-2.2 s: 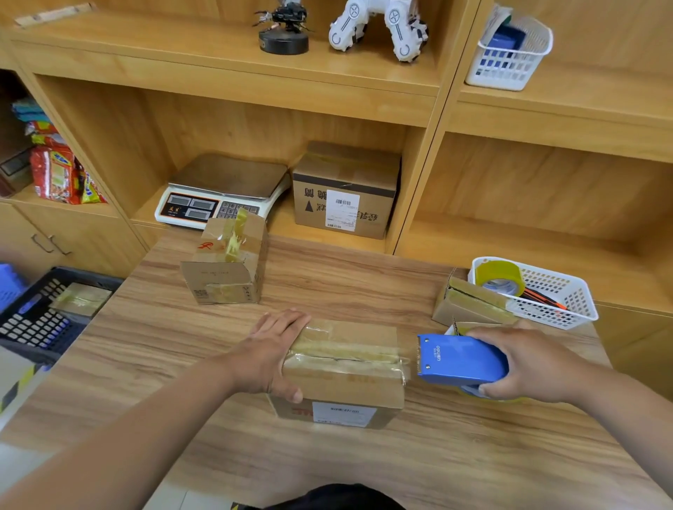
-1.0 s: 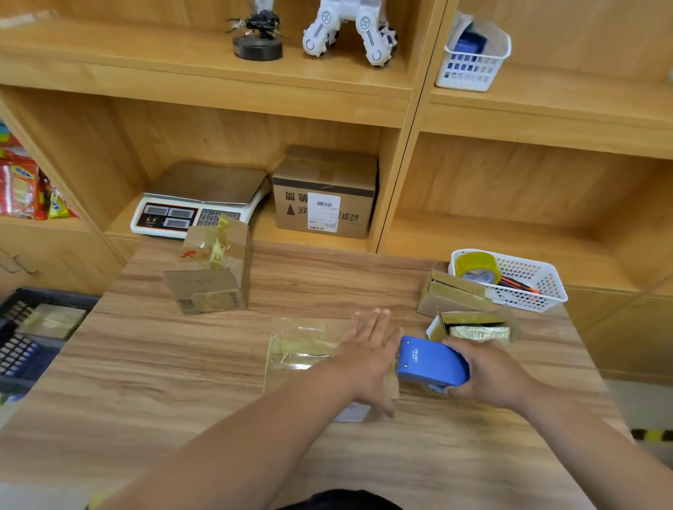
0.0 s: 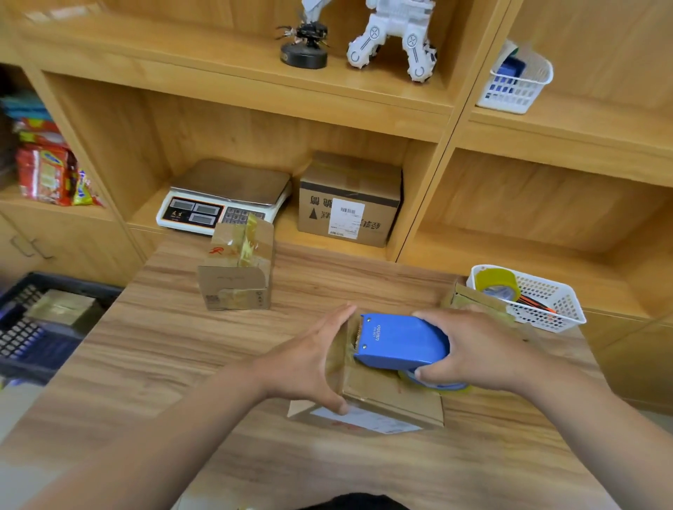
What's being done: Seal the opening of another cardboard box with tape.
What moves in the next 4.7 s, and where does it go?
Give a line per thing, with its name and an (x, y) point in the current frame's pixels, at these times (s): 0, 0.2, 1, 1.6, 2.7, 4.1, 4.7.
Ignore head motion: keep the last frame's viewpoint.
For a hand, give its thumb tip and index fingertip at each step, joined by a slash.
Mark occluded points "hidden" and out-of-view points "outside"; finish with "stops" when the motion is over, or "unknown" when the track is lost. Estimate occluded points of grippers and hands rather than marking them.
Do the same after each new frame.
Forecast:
cardboard box with white labels: (368, 387) (356, 389) (344, 382) (353, 372) (369, 375) (385, 386) (364, 391)
blue tape dispenser: (405, 345) (375, 341) (346, 334) (436, 349) (478, 380) (399, 353) (356, 351)
left hand: (352, 413)/(357, 303) (339, 387)/(329, 293) (309, 379)/(310, 300) (316, 376)/(321, 311) (332, 386)/(336, 319) (356, 402)/(356, 298) (322, 386)/(323, 312)
right hand: (411, 375)/(403, 328) (383, 368)/(378, 320) (353, 363)/(333, 293) (445, 372)/(408, 314) (486, 400)/(465, 346) (410, 371)/(387, 314) (363, 368)/(341, 311)

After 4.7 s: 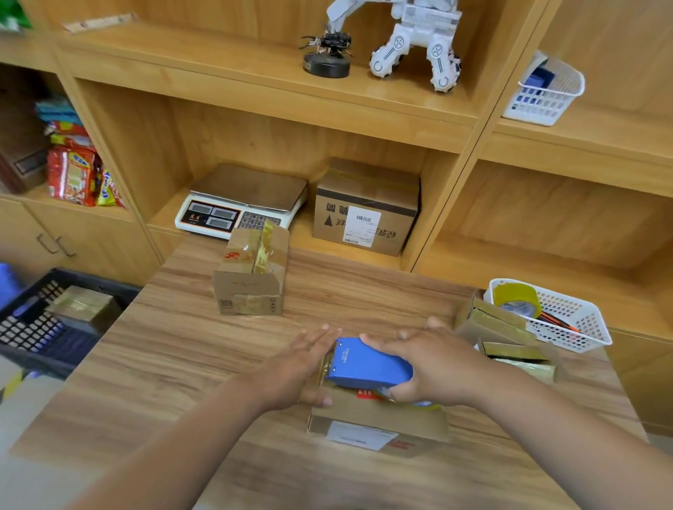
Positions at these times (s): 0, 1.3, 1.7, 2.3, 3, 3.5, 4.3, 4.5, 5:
cardboard box with white labels: (376, 408) (390, 403) (388, 399) (333, 375) (351, 384) (341, 387) (353, 376) (356, 377) (360, 377)
blue tape dispenser: (370, 367) (539, 404) (522, 409) (423, 355) (372, 340) (337, 337) (464, 355) (511, 370) (517, 388)
left hand: (334, 400)/(337, 323) (337, 404)/(350, 332) (337, 404)/(350, 330) (270, 395)/(268, 324) (340, 378)/(327, 275) (313, 377)/(309, 294) (314, 378)/(328, 307) (316, 379)/(329, 308) (322, 375)/(336, 298)
right hand: (377, 386)/(356, 324) (540, 424)/(521, 364) (518, 425)/(505, 364) (426, 382)/(413, 323) (378, 361)/(355, 299) (348, 354)/(318, 297) (477, 382)/(440, 320) (525, 395)/(486, 333) (512, 406)/(495, 350)

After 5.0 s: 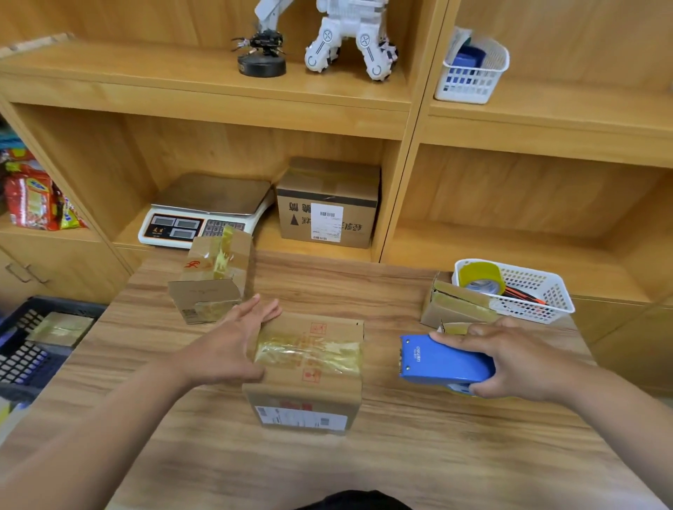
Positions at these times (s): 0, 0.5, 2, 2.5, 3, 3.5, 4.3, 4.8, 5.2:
cardboard box with white labels: (307, 370) (308, 368) (314, 378) (315, 381) (318, 383) (314, 378) stops
blue tape dispenser: (447, 363) (457, 367) (436, 390) (448, 399) (445, 417) (426, 418) stops
left hand: (268, 373)/(280, 295) (390, 338)/(393, 329) (385, 342)/(386, 353) (384, 346)/(385, 360) (378, 340)/(390, 356) (372, 340)/(383, 351) (361, 347)/(354, 307) (362, 347)/(354, 307) (352, 342)/(350, 305)
right hand: (450, 382)/(429, 328) (465, 382)/(441, 335) (424, 389)/(401, 348) (439, 396)/(428, 363) (445, 434)/(424, 391) (388, 354)/(390, 373) (370, 364)/(375, 370) (371, 373)/(365, 357) (351, 357)/(360, 314)

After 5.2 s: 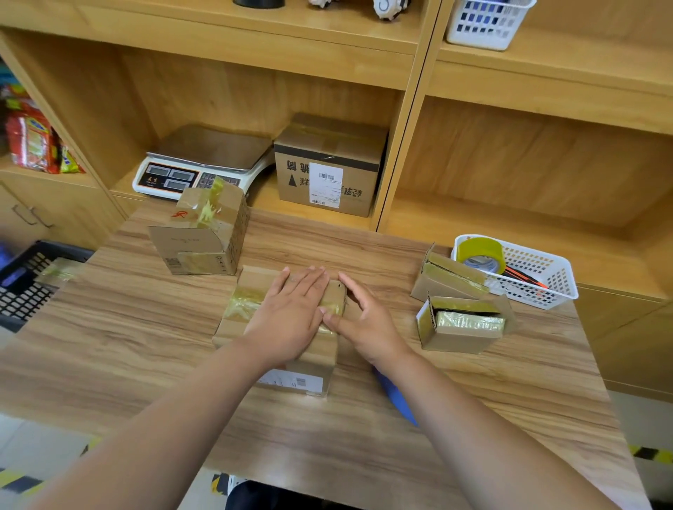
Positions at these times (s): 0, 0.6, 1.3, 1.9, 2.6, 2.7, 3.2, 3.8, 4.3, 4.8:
left hand: (323, 300)/(326, 262) (323, 325)/(317, 266) (325, 307)/(318, 279) (299, 299)/(308, 263) (282, 297)/(288, 260) (281, 290)/(287, 260) (275, 278)/(286, 261) (263, 301)/(260, 253) (254, 293)/(261, 259) (245, 279)/(260, 262)
right hand: (320, 315)/(336, 273) (316, 326)/(330, 276) (320, 289)/(326, 279) (296, 320)/(318, 271) (275, 316)/(300, 273) (272, 313)/(299, 272) (278, 291)/(305, 277) (266, 288)/(299, 275) (247, 298)/(282, 274) (255, 286)/(283, 276)

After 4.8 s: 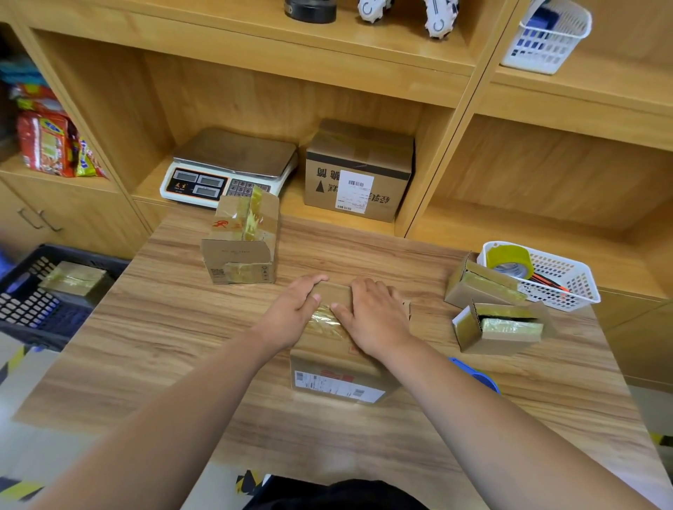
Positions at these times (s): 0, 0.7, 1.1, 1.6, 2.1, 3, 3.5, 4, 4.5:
cardboard box with white labels: (345, 345) (346, 344) (346, 342) (347, 342) (352, 342) (304, 326) (341, 335) stops
left hand: (317, 294)/(328, 277) (307, 290)/(315, 272) (306, 289)/(319, 274) (319, 296)/(319, 275) (314, 295)/(319, 275) (243, 321)/(244, 300) (324, 317)/(292, 278) (315, 306)/(308, 273) (309, 300)/(308, 276)
right hand: (331, 302)/(350, 290) (326, 291)/(343, 285) (305, 305)/(328, 284) (317, 288)/(332, 284) (375, 305)/(386, 288) (339, 314)/(356, 284) (323, 328)/(350, 282) (323, 309)/(344, 281) (318, 295)/(349, 285)

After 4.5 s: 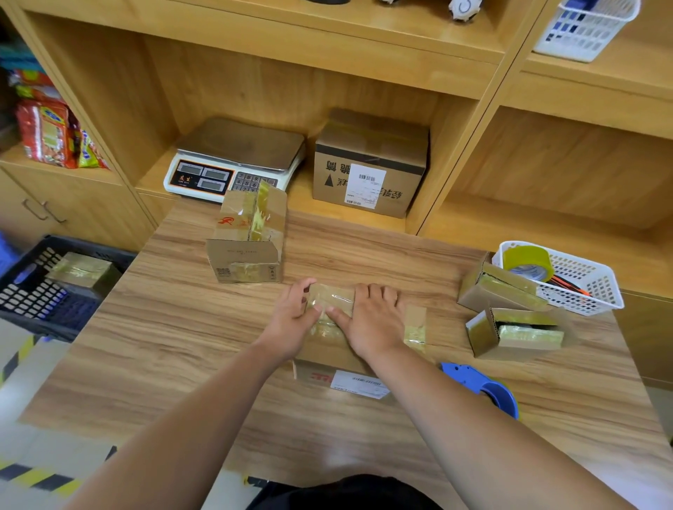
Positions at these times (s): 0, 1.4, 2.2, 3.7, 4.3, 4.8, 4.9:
cardboard box with white labels: (355, 341) (372, 352) stops
left hand: (319, 305)/(317, 280) (323, 321)/(308, 295) (323, 321)/(308, 295) (380, 379)/(375, 327) (366, 382)/(354, 351) (336, 378)/(322, 344) (331, 392)/(323, 347)
right hand: (328, 302)/(360, 289) (407, 333)/(456, 313) (438, 329)/(445, 351) (386, 360)/(378, 329) (407, 370)/(401, 354) (437, 360)/(431, 343) (433, 359)/(431, 336)

